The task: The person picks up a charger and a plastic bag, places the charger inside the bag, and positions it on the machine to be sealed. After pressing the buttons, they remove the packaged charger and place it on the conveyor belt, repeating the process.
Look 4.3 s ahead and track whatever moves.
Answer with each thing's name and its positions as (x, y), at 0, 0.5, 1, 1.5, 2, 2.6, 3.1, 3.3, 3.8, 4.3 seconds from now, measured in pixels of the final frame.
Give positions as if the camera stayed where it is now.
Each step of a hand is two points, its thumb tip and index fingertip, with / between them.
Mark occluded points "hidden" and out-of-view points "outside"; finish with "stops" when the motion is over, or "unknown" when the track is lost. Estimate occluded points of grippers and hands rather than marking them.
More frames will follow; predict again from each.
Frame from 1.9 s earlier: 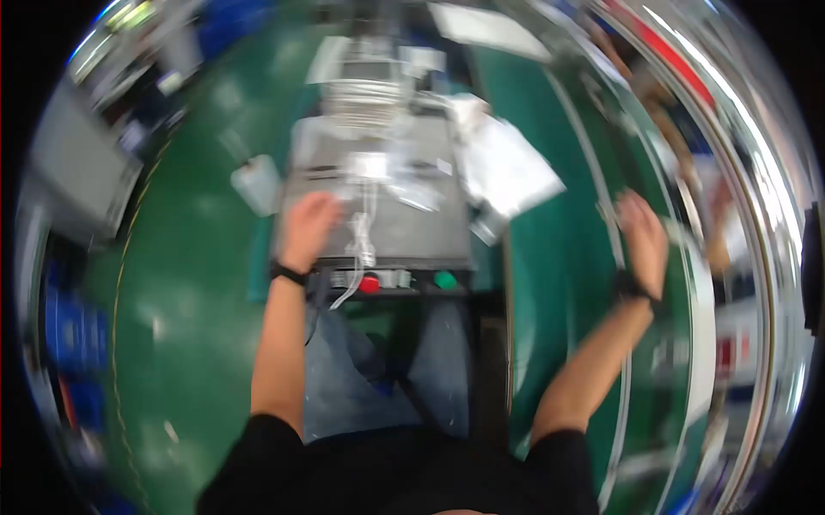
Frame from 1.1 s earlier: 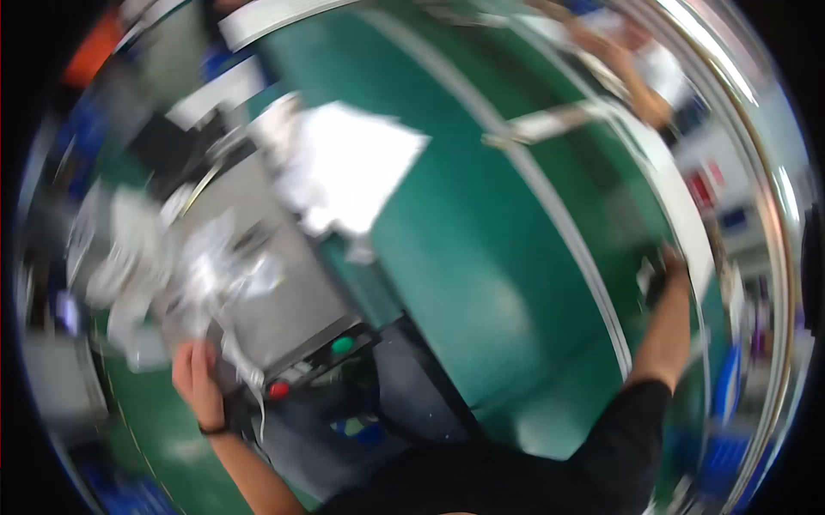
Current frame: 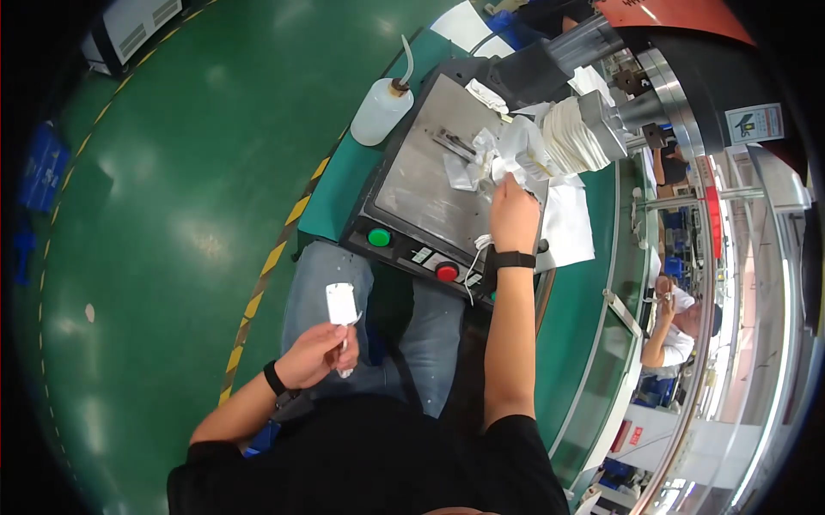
white charger with cable: (340, 304) (379, 202) (544, 244) (574, 498) outside hidden hidden hidden hidden hidden
white charger with cable: (507, 170) (507, 149) (507, 149) (507, 149) (507, 149) (425, 140) (369, 273) (347, 269) (346, 203) (387, 196)
white charger with cable: hidden hidden hidden hidden (605, 352) (565, 317) (490, 177) (504, 158) (495, 164) (495, 164)
left hand: (348, 331)/(353, 348) (370, 233)/(378, 240) (482, 253)/(478, 248) (469, 322)/(470, 321) (451, 291)/(447, 293) (442, 158)/(446, 171) (376, 291)/(394, 315) (350, 294)/(367, 316) (364, 231)/(381, 237) (424, 235)/(425, 236)
right hand: (503, 184)/(501, 182) (519, 200)/(517, 197) (531, 268)/(549, 241) (559, 501)/(569, 502) (608, 389)/(609, 386) (571, 334)/(580, 311) (499, 186)/(495, 185) (501, 167)/(502, 170) (511, 190)/(521, 180) (483, 281)/(496, 254)

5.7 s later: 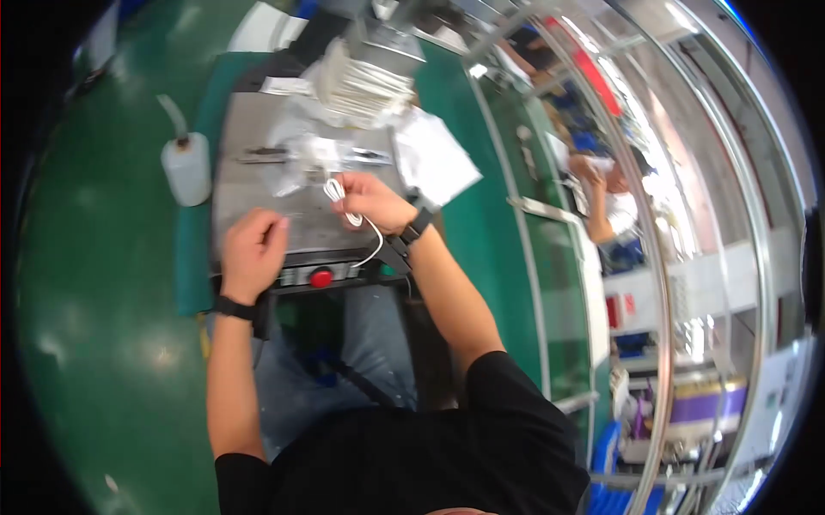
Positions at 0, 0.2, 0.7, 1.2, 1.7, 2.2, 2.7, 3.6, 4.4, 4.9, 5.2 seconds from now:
white charger with cable: (318, 154) (453, 217) (594, 415) (609, 419) stops
left hand: (285, 219)/(280, 223) (300, 210)/(296, 210) (257, 178)/(251, 178) (212, 177)/(213, 184) (192, 184)/(196, 192) (204, 191)/(207, 198) (226, 193)/(229, 201) (216, 181)/(218, 184) (244, 208)/(238, 220) (223, 176)/(219, 189) (204, 197)/(198, 203)
right hand: (343, 212)/(344, 204) (507, 271)/(504, 241) (601, 397)/(607, 396) (523, 287)/(518, 256) (575, 359)/(567, 317) (596, 393)/(583, 364) (593, 376)/(593, 384) (564, 364)/(568, 372) (505, 291)/(531, 200) (484, 247)/(489, 231) (567, 207)/(562, 209)

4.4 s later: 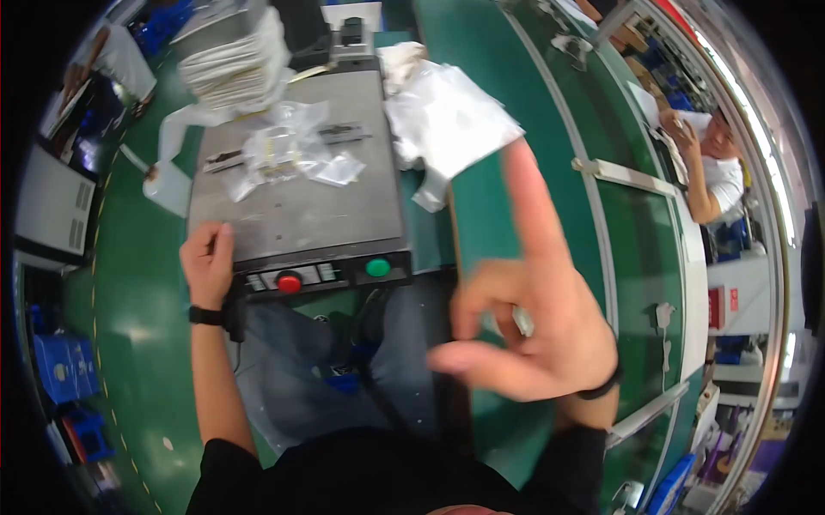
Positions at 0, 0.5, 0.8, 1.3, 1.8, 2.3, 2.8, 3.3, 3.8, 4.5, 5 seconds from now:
white charger with cable: (664, 314) (664, 314) (664, 314) (665, 323) (670, 293) (261, 164) (260, 158) (279, 125) (279, 125) (252, 162) (177, 336)
white charger with cable: hidden hidden hidden (646, 268) (646, 268) (646, 268) (646, 268) (646, 268) (642, 274) (622, 282) (271, 163)
left hand: (223, 227)/(223, 238) (211, 198)/(211, 209) (203, 218)/(202, 222) (229, 223)/(224, 231) (228, 244)/(221, 253) (269, 256)/(256, 267) (266, 248)/(255, 257) (241, 257)/(243, 254) (260, 317)/(264, 320) (270, 175)/(283, 178) (232, 352)/(247, 358)
right hand: (469, 336)/(519, 174) (371, 277)/(394, 245) (631, 182)/(626, 185) (657, 324)/(670, 311) (674, 319)/(633, 284) (301, 174)/(310, 157) (295, 170)/(309, 149) (344, 238)/(362, 233) (627, 269)/(627, 271) (615, 286)/(600, 268) (301, 175)/(315, 144)

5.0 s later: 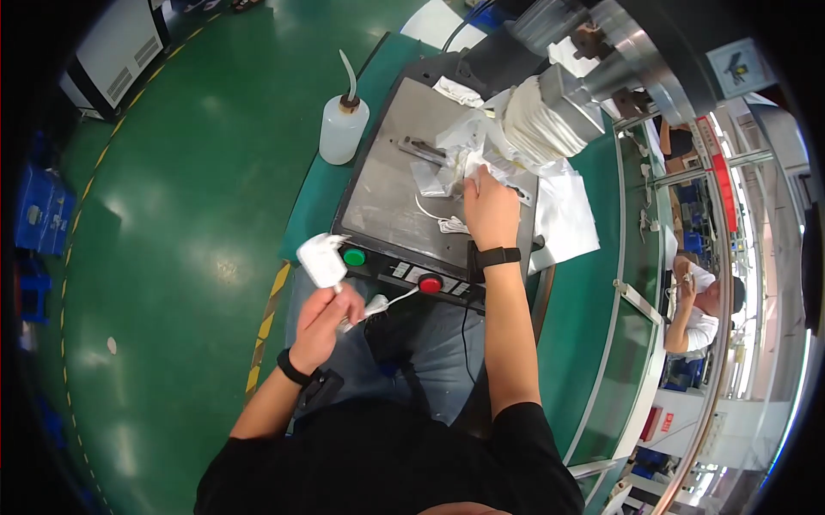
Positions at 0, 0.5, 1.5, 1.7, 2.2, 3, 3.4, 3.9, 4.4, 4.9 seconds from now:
white charger with cable: (321, 260) (351, 217) (603, 490) hidden hidden hidden hidden hidden hidden hidden
white charger with cable: (474, 167) (477, 169) (477, 169) (477, 169) (482, 164) (645, 446) (634, 466) stops
left hand: (344, 297)/(353, 308) (355, 254)/(363, 261) (408, 208)/(401, 207) (396, 204)/(388, 202) (415, 196)/(405, 199) (376, 143)/(364, 154) (388, 158)/(369, 162) (353, 147)/(340, 154) (360, 149)/(346, 157) (350, 154)/(338, 162)
right hand: (465, 182)/(486, 166) (514, 251)/(512, 258) (609, 484)/(615, 482) (621, 448)/(624, 447) (447, 187)/(456, 192) (635, 444)/(636, 443) (640, 284)/(672, 264) (610, 313)/(618, 303) (629, 259)/(651, 248) (650, 267)/(677, 254)

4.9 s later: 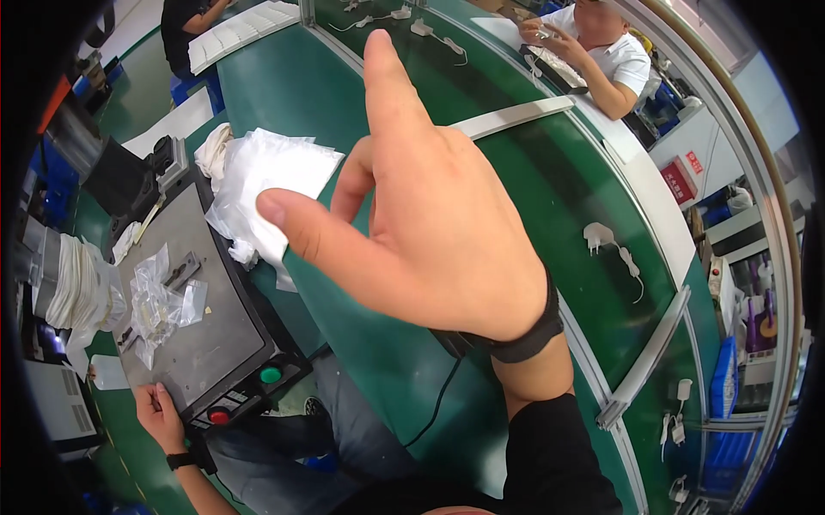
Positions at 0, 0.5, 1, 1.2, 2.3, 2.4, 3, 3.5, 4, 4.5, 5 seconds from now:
white charger with cable: (598, 236) (598, 236) (598, 236) (598, 236) (314, 400) (243, 396) (182, 309) (157, 339) (138, 329) stops
white charger with cable: hidden hidden hidden hidden hidden hidden hidden hidden (572, 418) (580, 312) (577, 256)
left hand: (155, 385)/(158, 397) (156, 385)/(158, 398) (158, 379)/(159, 392) (162, 378)/(163, 391) (199, 394)/(195, 406) (202, 392)/(198, 402) (205, 392)/(198, 401) (202, 408)/(195, 418) (213, 439)/(213, 441) (210, 419)/(214, 421) (159, 368)/(160, 351)
right hand: (298, 218)/(378, 76) (319, 240)/(374, 140) (369, 173)/(389, 137) (376, 146)/(398, 93) (379, 391)/(369, 317) (270, 382)/(269, 328) (198, 298)/(188, 265) (183, 311)/(179, 292) (237, 311)/(251, 305) (543, 254)/(540, 235) (579, 278)/(577, 263)

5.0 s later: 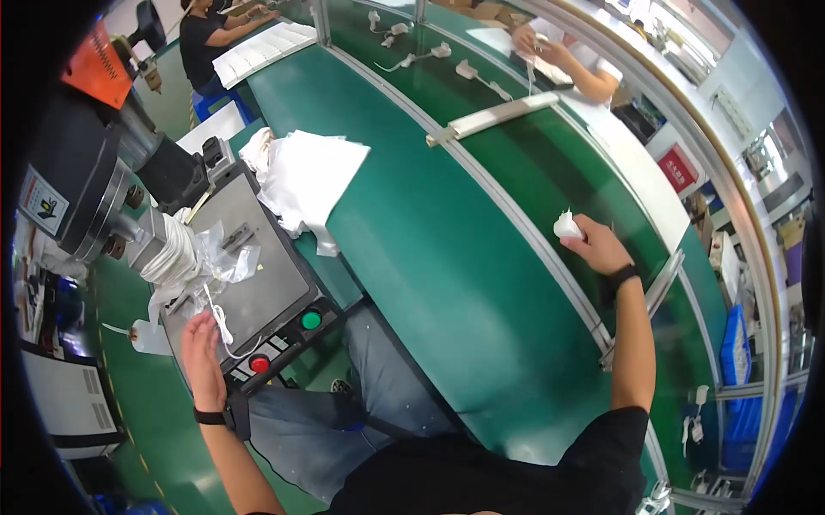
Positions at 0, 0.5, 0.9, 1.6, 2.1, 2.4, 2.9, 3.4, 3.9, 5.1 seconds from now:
white charger with cable: (200, 274) (197, 332) (207, 441) (278, 386) (696, 345) hidden hidden hidden hidden hidden
white charger with cable: (567, 228) (248, 270) (216, 287) (211, 262) (211, 262) (211, 262) (213, 302) (482, 341) (662, 338) (649, 378)
white charger with cable: hidden hidden hidden hidden hidden hidden hidden hidden (539, 125) (534, 153)
left hand: (202, 330)/(204, 318) (231, 334)/(252, 332) (256, 431)/(270, 431) (340, 383)/(337, 366) (343, 401)/(342, 394) (224, 377)/(219, 370) (253, 342)/(247, 340) (243, 315)/(240, 309) (206, 306)/(203, 305) (229, 359)/(224, 355)
right hand: (572, 248)/(570, 236) (270, 273)/(272, 276) (239, 298)/(231, 273) (283, 404)/(279, 332) (686, 339)/(697, 328) (567, 197)/(566, 185) (253, 312)/(265, 294) (550, 299)/(550, 297) (687, 320)/(688, 317) (529, 164)/(530, 156)

